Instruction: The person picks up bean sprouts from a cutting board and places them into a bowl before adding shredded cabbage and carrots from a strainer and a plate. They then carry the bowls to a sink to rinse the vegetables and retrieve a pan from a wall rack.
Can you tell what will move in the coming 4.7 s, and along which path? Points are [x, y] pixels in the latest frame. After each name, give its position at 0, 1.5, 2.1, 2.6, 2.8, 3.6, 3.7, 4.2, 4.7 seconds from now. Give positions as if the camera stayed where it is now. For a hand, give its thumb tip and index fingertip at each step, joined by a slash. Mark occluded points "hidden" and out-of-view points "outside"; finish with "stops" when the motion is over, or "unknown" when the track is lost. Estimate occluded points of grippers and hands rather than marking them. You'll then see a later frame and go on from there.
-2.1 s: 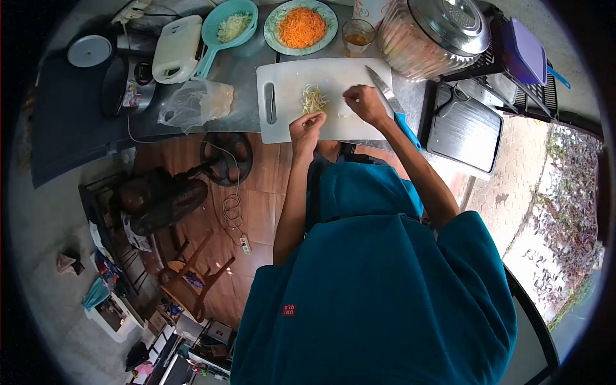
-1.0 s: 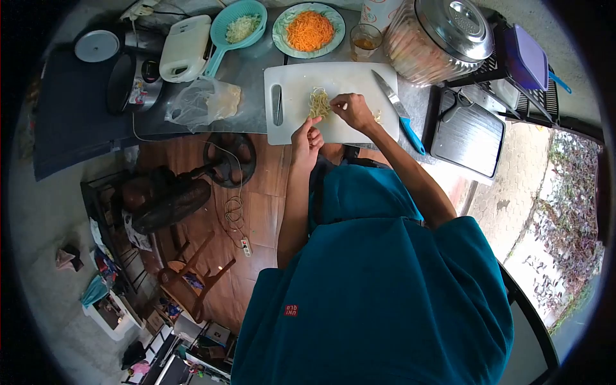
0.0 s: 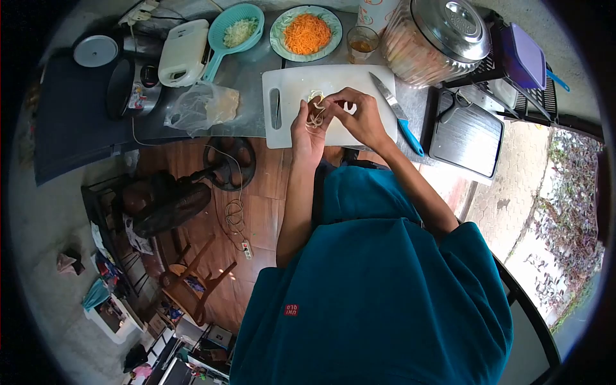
small handful of bean sprouts: [315, 117] hidden [316, 118] [334, 119] [338, 117] [308, 131] [303, 135] [310, 128] [311, 126]
left hand: [299, 103]/[317, 97] [318, 97]/[317, 108] [306, 100]/[323, 95] [321, 101]/[339, 89] [324, 99]/[341, 87] [298, 115]/[305, 101] [292, 120]/[300, 105] [286, 114]/[304, 98] [302, 114]/[312, 109]
right hand: [331, 106]/[330, 101] [374, 117]/[375, 117] [374, 124]/[384, 122] [372, 111]/[372, 102] [358, 122]/[354, 110] [337, 98]/[337, 95] [329, 100]/[329, 96] [314, 120]/[320, 116] [319, 106]/[317, 102]

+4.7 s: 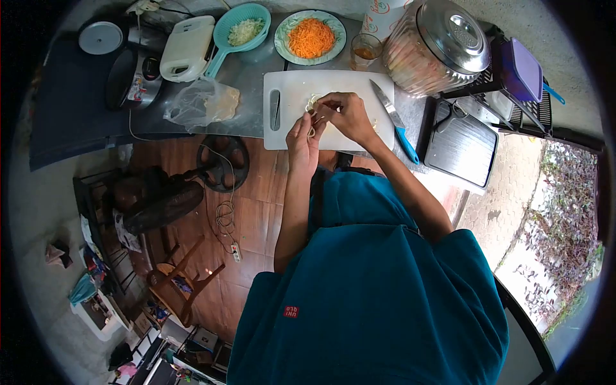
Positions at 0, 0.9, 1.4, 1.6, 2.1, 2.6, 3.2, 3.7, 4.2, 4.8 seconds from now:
small handful of bean sprouts: [312, 128] [313, 124] [313, 122] [325, 120] [327, 119] [332, 111] hidden hidden [324, 120] [340, 115]
left hand: [303, 115]/[313, 111] [312, 106]/[312, 112] [297, 102]/[315, 94] [307, 100]/[326, 89] [312, 104]/[332, 103] [332, 111]/[337, 112] [313, 109]/[315, 112] [310, 107]/[311, 110] [300, 93]/[329, 83] [320, 98]/[345, 90]
right hand: [321, 108]/[319, 105] [372, 123]/[375, 122] [372, 120]/[376, 106] [356, 115]/[357, 109] [343, 108]/[344, 105] [343, 103]/[345, 102] [370, 127]/[374, 127] [373, 123]/[376, 123] [374, 128]/[379, 124] [351, 124]/[353, 118]

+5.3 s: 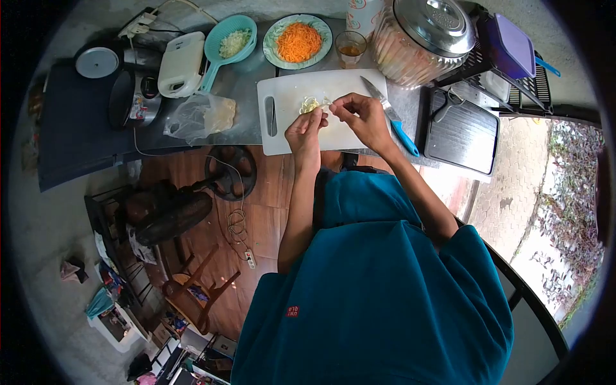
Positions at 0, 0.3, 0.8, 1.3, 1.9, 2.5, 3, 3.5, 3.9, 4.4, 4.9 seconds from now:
left hand: [316, 110]/[323, 110] [306, 114]/[309, 114] [281, 124]/[281, 124] [298, 103]/[298, 109] [357, 131]/[352, 131] [291, 119]/[294, 125] [337, 115]/[343, 129] [361, 121]/[363, 129] [363, 117]/[366, 115] [205, 70]/[192, 66] [230, 63]/[229, 66]
right hand: [336, 108]/[335, 108] [332, 108]/[336, 109] [314, 114]/[318, 114] [312, 109]/[315, 111] [369, 130]/[365, 132] [310, 119]/[324, 103] [341, 129]/[341, 120] [379, 118]/[379, 121] [380, 122]/[380, 129] [296, 113]/[318, 89] [303, 98]/[321, 84]

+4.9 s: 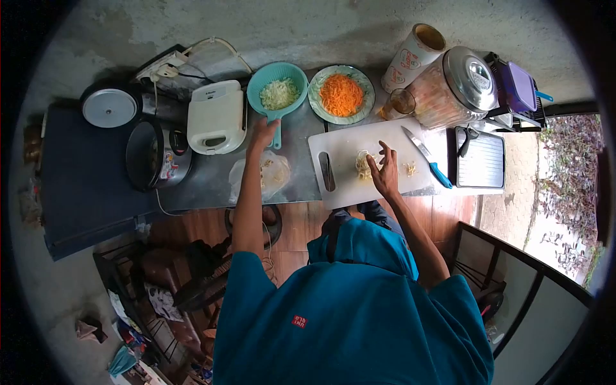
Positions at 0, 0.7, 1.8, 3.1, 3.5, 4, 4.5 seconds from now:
teal plastic bowl with handle: [276, 93] [276, 93] [526, 157] [327, 168] [325, 193] [339, 182] [352, 179]
teal strainer of shredded cabbage: [277, 90] [240, 75] [257, 93] [276, 97] stops
pile of bean sprouts: [364, 166] [364, 166] [364, 166] [364, 166] [366, 160] [382, 152] [343, 203]
left hand: [279, 119]/[273, 121] [245, 116]/[240, 114] [262, 138]/[260, 138] [331, 194]/[335, 187] [319, 219]/[324, 216] [334, 205]/[339, 205] [344, 202]/[350, 202]
right hand: [369, 158]/[382, 143] [364, 160]/[369, 148] [484, 229]/[476, 218] [348, 214]/[345, 224] [355, 164]/[368, 147] [367, 149]/[371, 150] [351, 175]/[349, 170]

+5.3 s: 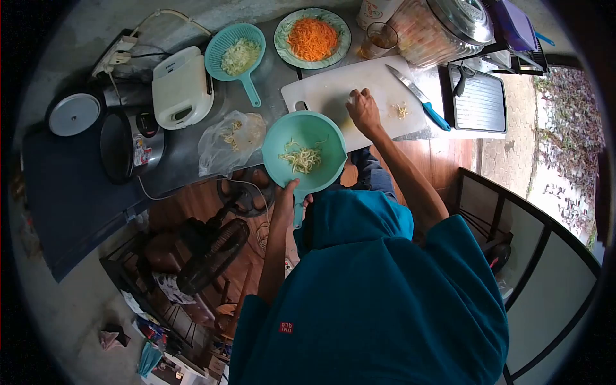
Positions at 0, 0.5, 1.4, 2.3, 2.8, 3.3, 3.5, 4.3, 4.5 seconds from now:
teal plastic bowl with handle: [304, 152] [306, 141] [311, 138] [309, 136] [316, 128] [312, 130] [307, 135] [313, 128] [304, 144]
left hand: [298, 179]/[304, 179] [301, 169]/[308, 168] [305, 164]/[310, 165] [304, 163]/[308, 163] [310, 155]/[316, 154] [307, 157]/[313, 155] [303, 161]/[309, 163] [306, 154]/[309, 151] [302, 172]/[305, 168]
right hand: [348, 105]/[354, 96] [363, 98]/[366, 91] [368, 99]/[365, 94] [355, 116]/[355, 109] [349, 109]/[348, 104] [365, 100]/[366, 95] [362, 108]/[365, 105] [318, 99]/[315, 93] [266, 71]/[268, 75]

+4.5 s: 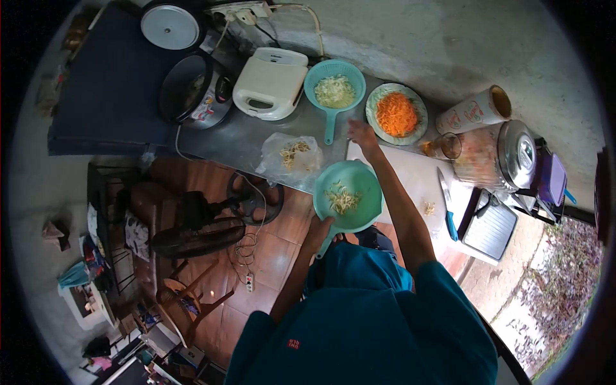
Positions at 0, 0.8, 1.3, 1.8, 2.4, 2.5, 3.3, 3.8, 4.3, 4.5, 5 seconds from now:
teal plastic bowl with handle: [347, 196] [330, 202] [346, 181] [348, 154] [355, 145] [357, 143] [342, 127] [354, 143] [368, 140] [371, 133] [377, 131]
teal strainer of shredded cabbage: [335, 87] [397, 159] [430, 191] [409, 196] [402, 183] stops
shredded carrots: [397, 114] [397, 114] [397, 114] [397, 114] [397, 114] [397, 114] [397, 114] [392, 111] [397, 108] [403, 104] [384, 129]
left hand: [334, 217]/[337, 216] [324, 228]/[328, 225] [331, 201]/[335, 208] [344, 180]/[343, 179] [350, 175]/[346, 167] [350, 174]/[347, 167] [340, 155]/[337, 151] [348, 169]/[345, 166] [359, 163]/[358, 161] [364, 156]/[363, 154] [370, 156]/[366, 149]
right hand: [351, 120]/[349, 123] [409, 193]/[399, 205] [420, 226]/[406, 238] [404, 222]/[387, 237] [403, 212]/[395, 218] [405, 212]/[397, 218] [402, 136]/[414, 122] [395, 110]/[396, 104] [407, 100]/[410, 96] [414, 97]/[416, 92] [383, 130]/[382, 114]

